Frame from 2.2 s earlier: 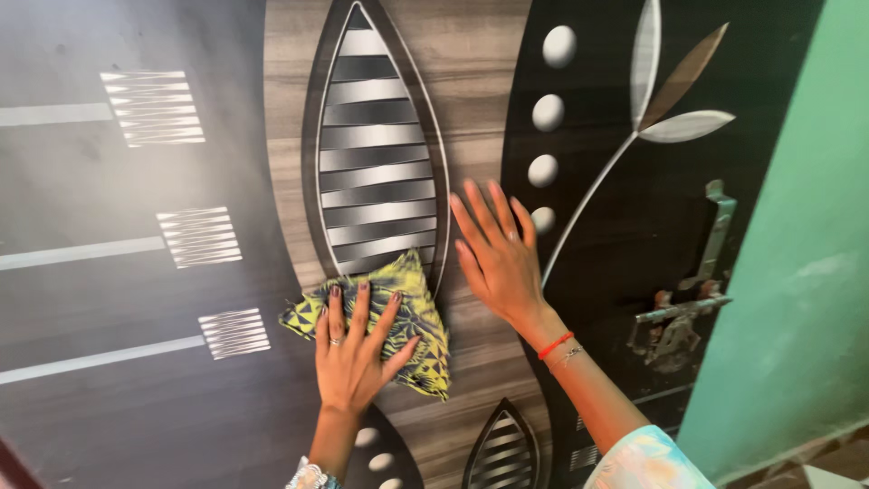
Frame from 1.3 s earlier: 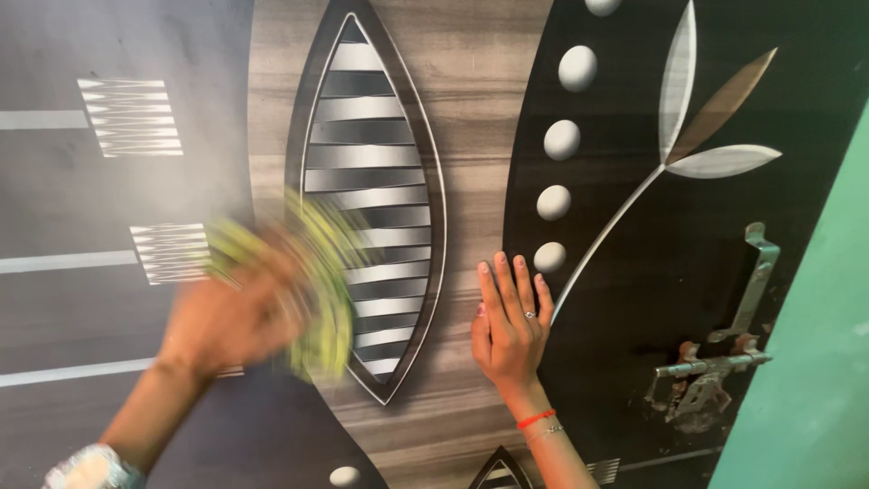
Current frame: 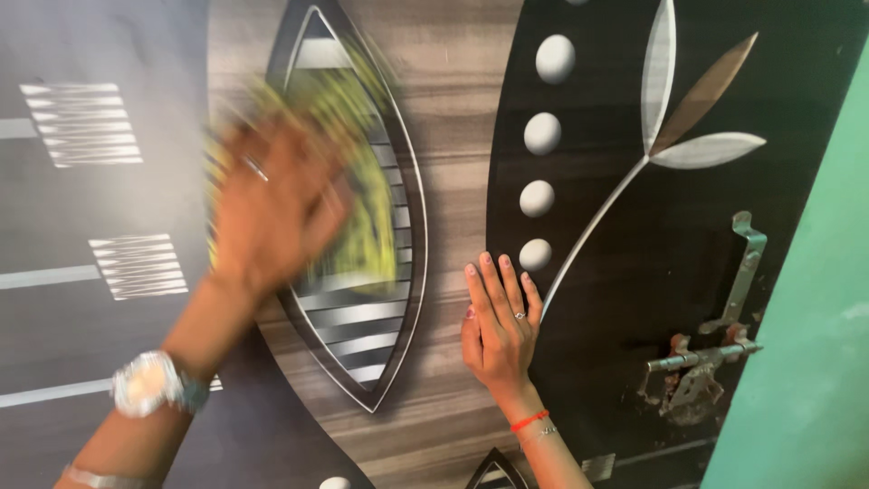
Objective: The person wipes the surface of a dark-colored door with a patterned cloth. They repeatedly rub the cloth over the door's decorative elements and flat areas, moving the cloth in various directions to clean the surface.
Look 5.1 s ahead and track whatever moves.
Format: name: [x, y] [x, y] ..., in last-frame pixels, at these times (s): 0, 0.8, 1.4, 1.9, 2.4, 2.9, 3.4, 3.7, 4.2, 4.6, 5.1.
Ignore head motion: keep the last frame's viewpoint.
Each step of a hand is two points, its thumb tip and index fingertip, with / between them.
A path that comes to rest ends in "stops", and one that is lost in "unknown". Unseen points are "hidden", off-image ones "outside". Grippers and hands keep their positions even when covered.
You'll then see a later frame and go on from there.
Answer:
yellow-green and black patterned cloth: [306, 179] [335, 208] [423, 149] [590, 107] [689, 263] [523, 173] [293, 220] [316, 345] [149, 201] [121, 309] [249, 419]
left hand: [339, 197]/[341, 144] [407, 235]/[374, 173] [486, 221]/[489, 168] [627, 192]/[663, 124] [688, 310]/[737, 274] [574, 199]/[565, 134] [359, 220]/[330, 162] [369, 341]/[347, 290] [251, 219]/[197, 161] [150, 308]/[137, 273] [278, 445]/[298, 404]
right hand: [478, 305]/[472, 267] [495, 312]/[501, 273] [507, 326]/[518, 285] [512, 381]/[535, 353] [551, 387]/[556, 358] [590, 272]/[605, 232] [409, 197]/[423, 145] [389, 220]/[394, 165] [366, 242]/[347, 199] [361, 244]/[336, 206] [353, 248]/[330, 212]

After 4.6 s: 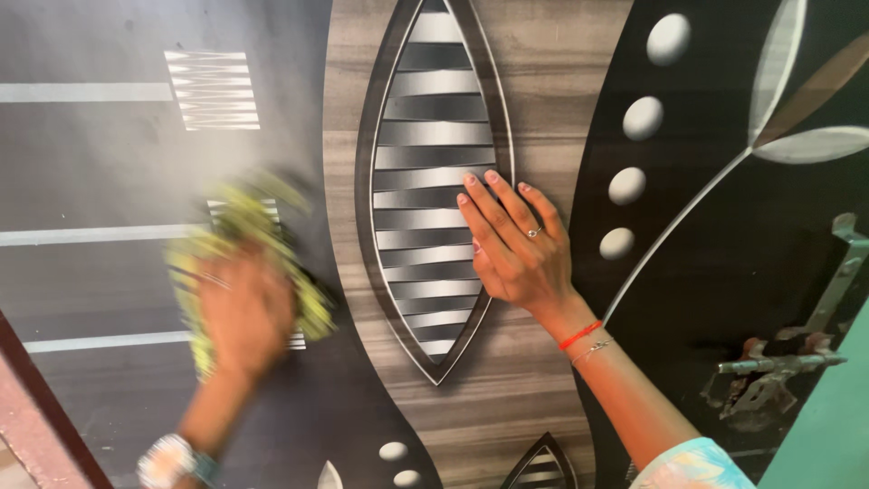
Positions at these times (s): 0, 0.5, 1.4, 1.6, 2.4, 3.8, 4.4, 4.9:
yellow-green and black patterned cloth: [247, 276] [342, 386] [52, 304] [159, 431] [55, 190] [348, 113] [450, 293] [373, 153]
left hand: [271, 277]/[260, 244] [369, 413]/[384, 377] [71, 271]/outside [275, 378]/[253, 338] [120, 208]/[63, 150] [439, 141]/[414, 77] [478, 343]/[499, 287] [326, 284]/[292, 230]
right hand: [483, 232]/[463, 193] [476, 235]/[456, 199] [473, 233]/[454, 199] [473, 233]/[454, 198] [478, 232]/[458, 197] [531, 216]/[547, 169] [437, 309]/[437, 247] [322, 197]/[296, 104]

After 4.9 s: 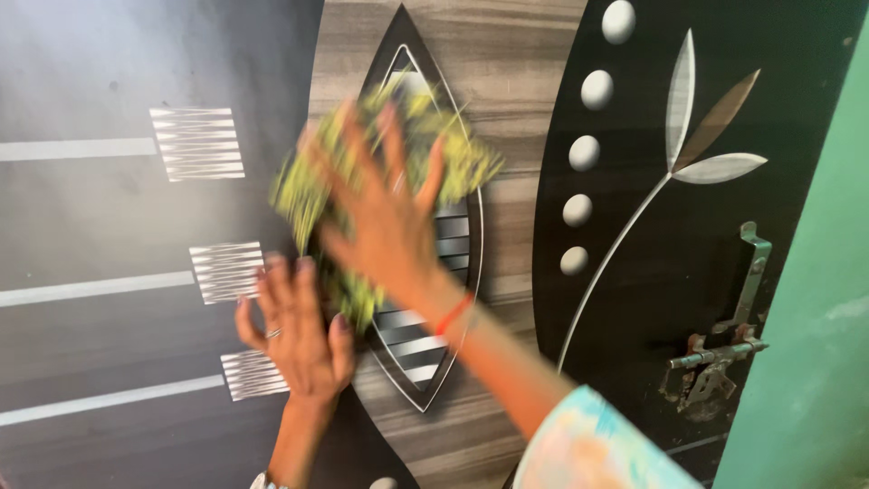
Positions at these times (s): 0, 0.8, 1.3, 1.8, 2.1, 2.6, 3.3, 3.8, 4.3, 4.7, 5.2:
yellow-green and black patterned cloth: [376, 187] [441, 307] [598, 166] [412, 189] [426, 280] [598, 161] [717, 275] [724, 242] [578, 240] [577, 350] [536, 253]
left hand: [342, 309]/[306, 261] [369, 303]/[331, 245] [402, 289]/[371, 240] [397, 310]/[358, 250] [392, 316]/[359, 255] [402, 295]/[380, 248] [421, 301]/[394, 257] [413, 305]/[406, 267] [418, 293]/[393, 253] [420, 294]/[397, 252] [407, 299]/[384, 254]
right hand: [327, 230]/[309, 148] [394, 352]/[380, 307] [552, 169]/[585, 111] [385, 227]/[357, 174] [406, 325]/[378, 276] [536, 185]/[562, 134] [718, 251]/[775, 237] [709, 221]/[761, 204] [535, 233]/[599, 189] [546, 328]/[599, 303] [509, 249]/[554, 210]

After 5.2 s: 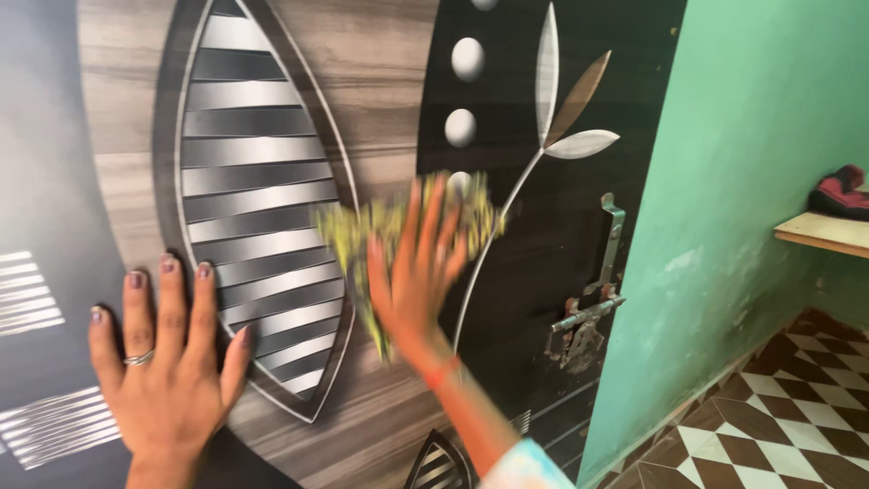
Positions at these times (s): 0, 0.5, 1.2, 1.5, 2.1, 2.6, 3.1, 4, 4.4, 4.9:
yellow-green and black patterned cloth: [405, 244] [285, 209] [122, 236] [142, 347] [160, 358] outside [15, 323] [147, 340] outside outside
left hand: [247, 323]/[205, 268] [218, 337]/[181, 284] [202, 382]/[164, 327] [202, 387]/[164, 331] [211, 390]/[139, 337] [98, 276]/outside [145, 293]/[18, 267] [230, 341]/[194, 282] [40, 322]/outside outside
right hand: [374, 243]/[419, 194] [224, 240]/[239, 155] [73, 307]/outside [143, 423]/[7, 372] [222, 278]/[187, 220] [236, 269]/[201, 221] [248, 263]/[212, 220] [249, 266]/[220, 231] stops

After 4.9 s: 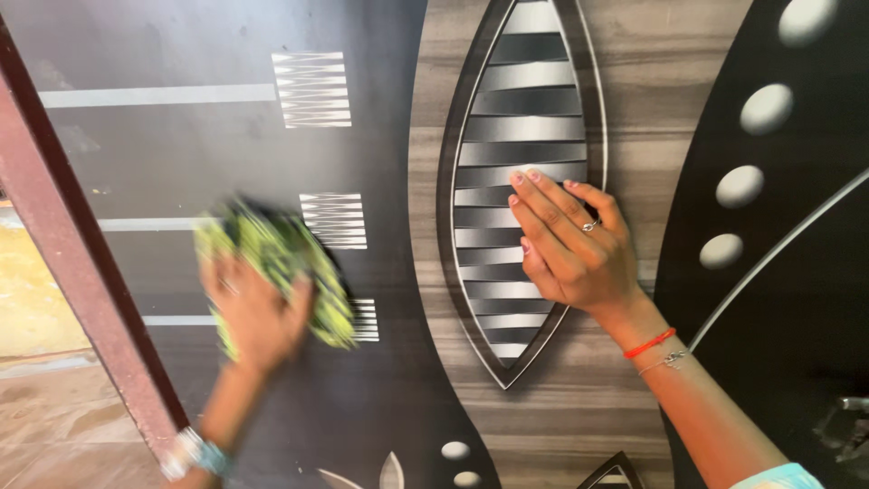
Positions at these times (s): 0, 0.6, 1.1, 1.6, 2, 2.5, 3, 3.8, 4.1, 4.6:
yellow-green and black patterned cloth: [272, 276] [212, 275] [327, 336] [462, 320] [451, 161] [529, 261] [518, 332] [560, 319] [588, 134] [652, 247]
left hand: [306, 278]/[278, 247] [266, 256]/[203, 238] [370, 352]/[353, 313] [485, 354]/[507, 308] [501, 219]/[498, 143] [535, 326]/[541, 283] [433, 285]/[414, 228] [443, 284]/[417, 226] stops
right hand: [534, 230]/[517, 199] [540, 232]/[522, 198] [552, 231]/[536, 198] [651, 195]/[651, 146] [636, 204]/[641, 156] [549, 257]/[538, 201] [458, 341]/[470, 286] [499, 338]/[499, 281] [501, 159]/[536, 78] [568, 273]/[602, 206]

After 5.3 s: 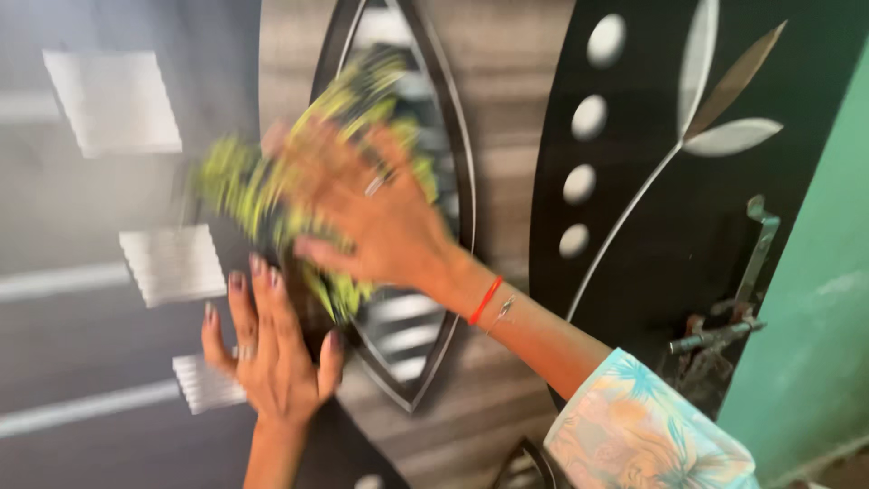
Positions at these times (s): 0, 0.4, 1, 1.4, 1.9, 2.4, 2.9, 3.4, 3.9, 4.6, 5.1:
yellow-green and black patterned cloth: [326, 183] [342, 239] [501, 155] [466, 247] [490, 380] [618, 275] [713, 184] [696, 260] [531, 328] [415, 384] [273, 214]
left hand: [329, 322]/[271, 271] [316, 330]/[258, 285] [328, 312]/[297, 260] [330, 307]/[304, 257] [346, 308]/[311, 261] [371, 306]/[330, 259] [386, 309]/[342, 261] [367, 310]/[323, 261] [344, 314]/[302, 266] [338, 329]/[295, 274] [331, 358]/[286, 316]
right hand: [297, 243]/[272, 172] [335, 301]/[313, 241] [439, 195]/[458, 125] [454, 295]/[426, 251] [501, 405]/[455, 397] [566, 291]/[582, 264] [669, 182]/[724, 146] [649, 252]/[706, 227] [512, 349]/[513, 313] [373, 417]/[355, 359] [250, 300]/[206, 216]

